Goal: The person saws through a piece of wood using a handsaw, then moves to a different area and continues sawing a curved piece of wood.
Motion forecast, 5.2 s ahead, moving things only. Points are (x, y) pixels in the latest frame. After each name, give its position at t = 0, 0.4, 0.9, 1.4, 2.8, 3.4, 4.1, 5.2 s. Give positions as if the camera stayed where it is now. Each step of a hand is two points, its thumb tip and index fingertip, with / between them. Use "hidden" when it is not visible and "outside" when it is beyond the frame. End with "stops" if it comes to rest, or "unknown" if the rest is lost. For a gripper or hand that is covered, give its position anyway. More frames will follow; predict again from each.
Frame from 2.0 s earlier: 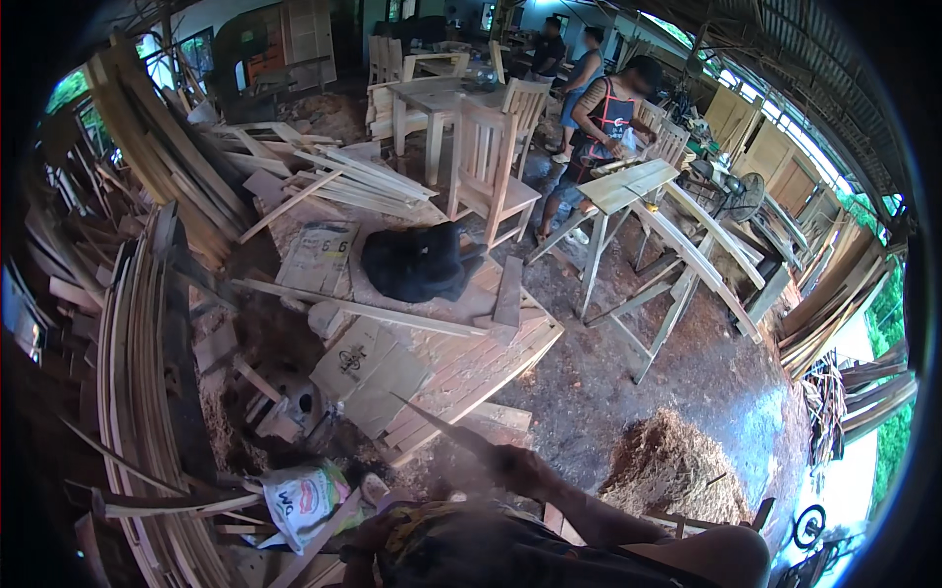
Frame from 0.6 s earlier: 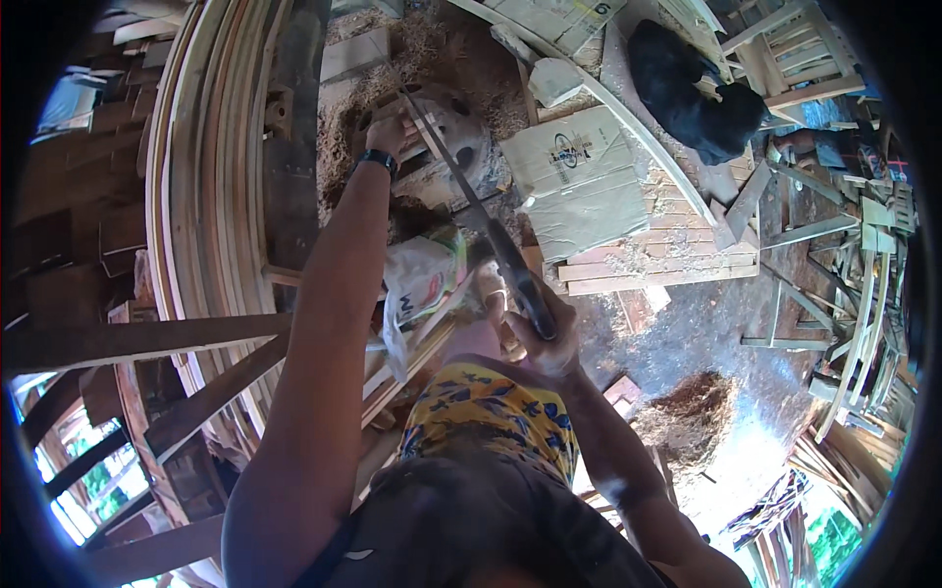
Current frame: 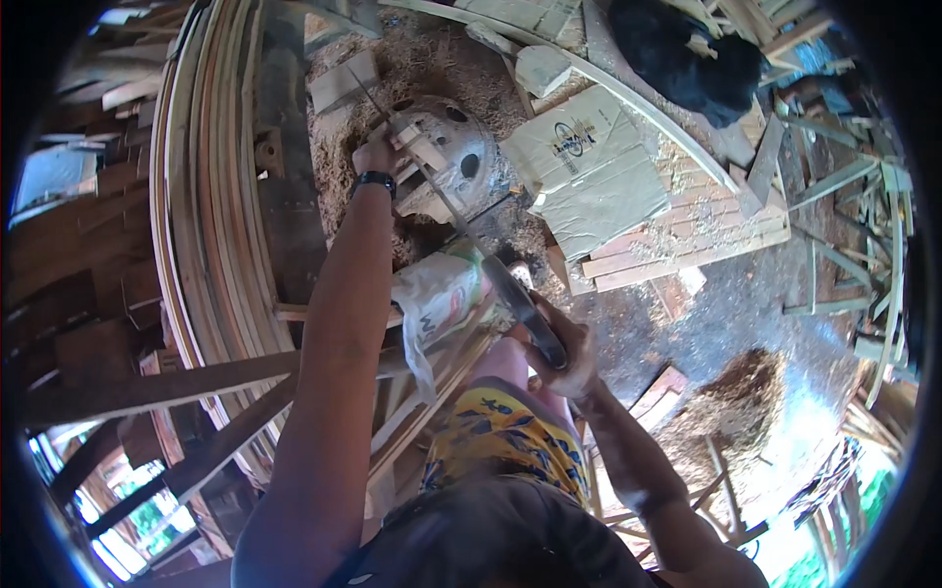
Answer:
handsaw with dark handle: (471, 238) (475, 235) (461, 228) (434, 191) (416, 166) (418, 164) (417, 160) (484, 265)
left hand: (390, 125)/(391, 136) (372, 128)/(385, 128) (389, 148)/(387, 143) (391, 136)/(384, 142) (388, 133)/(390, 135) (384, 137)/(384, 129) (379, 127)/(390, 126) (378, 130)/(386, 129)
right hand: (527, 338)/(538, 288) (552, 361)/(558, 311) (527, 346)/(539, 296) (481, 276)/(492, 227) (462, 248)/(470, 206) (470, 250)/(472, 214) (465, 240)/(471, 201) (553, 381)/(563, 340)

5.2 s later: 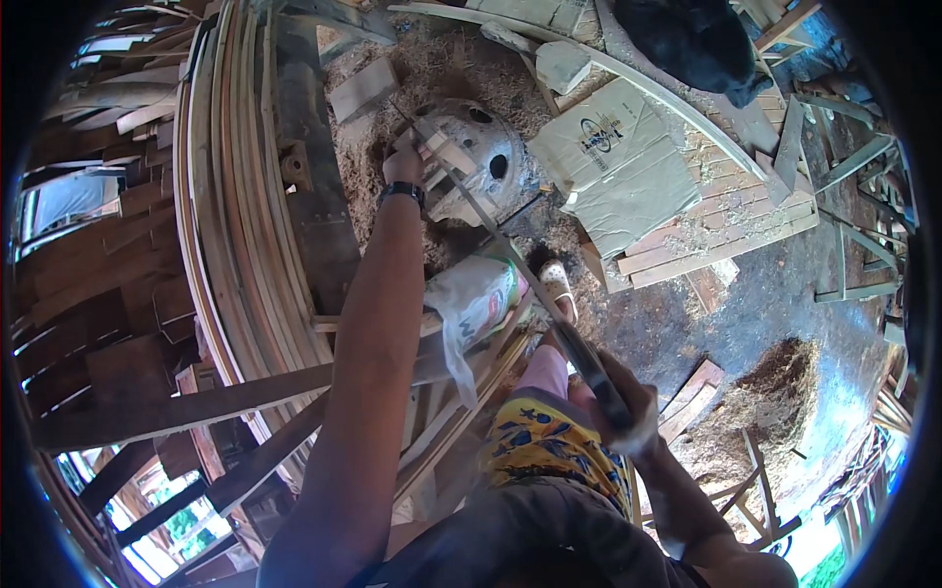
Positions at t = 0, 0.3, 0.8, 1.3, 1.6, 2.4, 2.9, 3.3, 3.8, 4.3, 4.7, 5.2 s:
handsaw with dark handle: (523, 272) (430, 151) (483, 212) (532, 267) (462, 175) (437, 155) (480, 201) (529, 246) (459, 170) (456, 170) (539, 270) (466, 176)
small wood block: (427, 146) (429, 142) (429, 146) (438, 142) (436, 140) (432, 142) (438, 144) (445, 140) (441, 140) (438, 143) (439, 143) (431, 130)
left hand: (404, 138)/(412, 136) (419, 145)/(417, 144) (423, 156)/(417, 144) (421, 134)/(425, 133) (416, 128)/(419, 125) (421, 141)/(422, 137) (428, 155)/(421, 140) (430, 142)/(428, 147) (424, 130)/(420, 137) (421, 139)/(421, 147) (420, 144)/(420, 146) (428, 132)/(424, 131)
right hand: (595, 385)/(604, 344) (472, 216)/(478, 175) (553, 312)/(558, 271) (597, 386)/(607, 341) (511, 245)/(516, 208) (488, 225)/(491, 190) (526, 266)/(526, 229) (597, 366)/(604, 325) (501, 240)/(503, 205) (505, 242)/(510, 209) (593, 374)/(602, 332) (510, 246)/(518, 214)

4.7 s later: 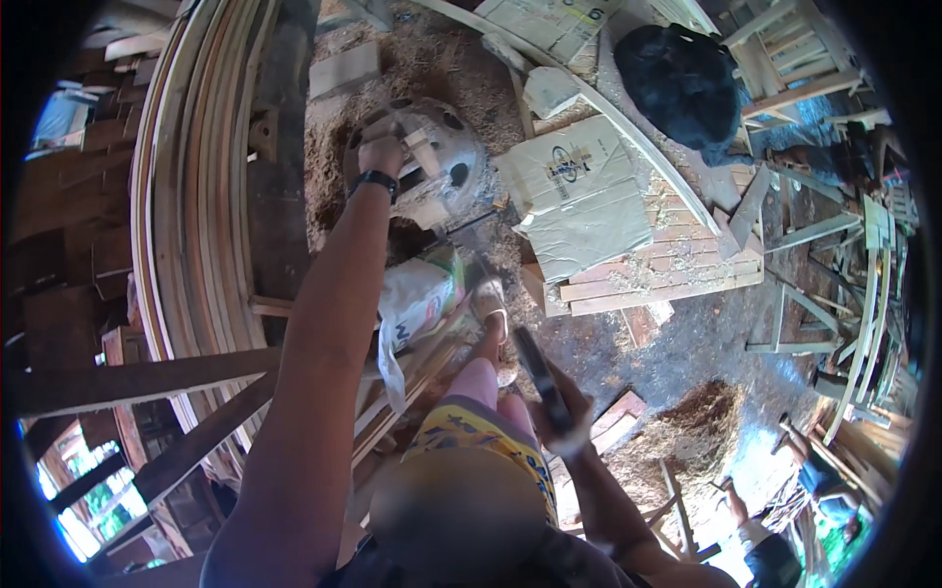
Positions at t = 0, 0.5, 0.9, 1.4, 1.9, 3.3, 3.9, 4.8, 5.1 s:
handsaw with dark handle: (493, 287) (439, 180) (462, 222) (494, 282) (451, 207) (464, 232) (421, 155) (493, 283) (427, 172)
left hand: (392, 137)/(391, 139) (404, 127)/(400, 125) (402, 127)/(401, 129) (393, 127)/(396, 132) (401, 130)/(398, 133) (399, 124)/(404, 126) stops
right hand: (532, 395)/(546, 356) (468, 258)/(481, 228) (500, 322)/(513, 289) (552, 413)/(560, 377) (479, 289)/(490, 253) (499, 320)/(510, 287) (444, 227)/(461, 186) (544, 404)/(546, 372) (458, 237)/(459, 198)

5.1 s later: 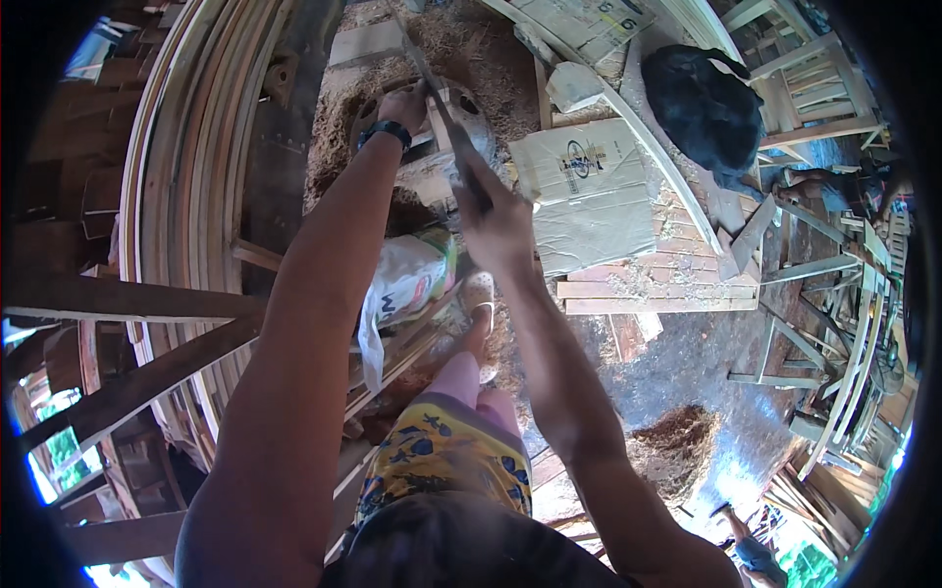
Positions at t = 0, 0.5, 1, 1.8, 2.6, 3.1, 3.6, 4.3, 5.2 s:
handsaw with dark handle: (449, 125) (461, 146) (500, 254) (477, 187) (440, 115) (482, 202) (501, 254) (498, 252) (446, 127)
left hand: (422, 89)/(422, 86) (416, 110)/(419, 101) (419, 91)/(415, 91) (417, 98)/(415, 99) (423, 97)/(419, 96) (422, 97)/(415, 101) (423, 86)/(417, 93) (419, 90)/(416, 91) (418, 101)/(415, 99)
right hand: (470, 197)/(478, 156) (490, 232)/(495, 196) (544, 407)/(552, 368) (507, 271)/(506, 224) (461, 175)/(470, 127) (518, 307)/(521, 260) (545, 397)/(555, 362) (541, 383)/(549, 346) (467, 193)/(467, 148)

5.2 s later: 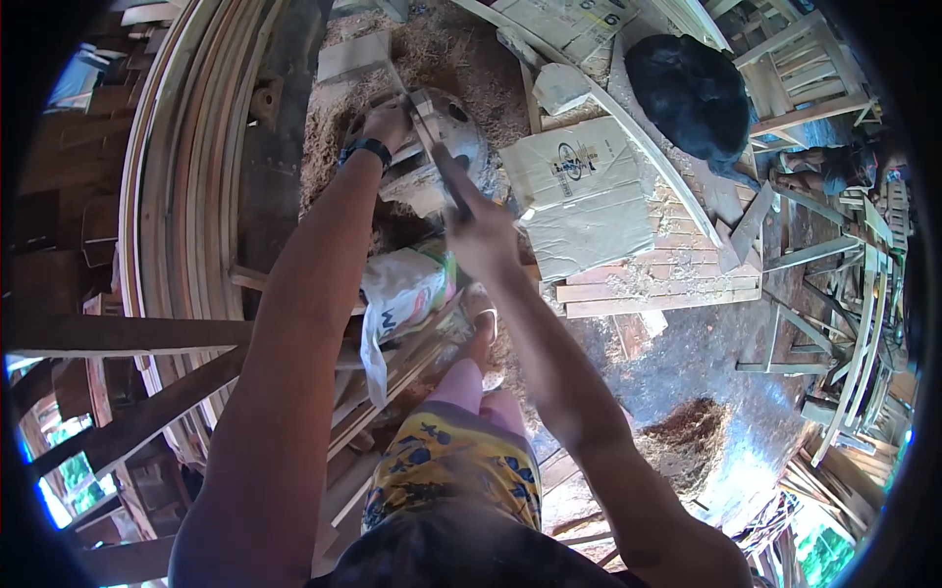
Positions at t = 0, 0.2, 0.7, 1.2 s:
handsaw with dark handle: (430, 144) (447, 172) (419, 125) (478, 231)
right hand: (456, 209)/(452, 164) (475, 255)/(481, 207) (446, 196)/(445, 150) (526, 350)/(526, 305)

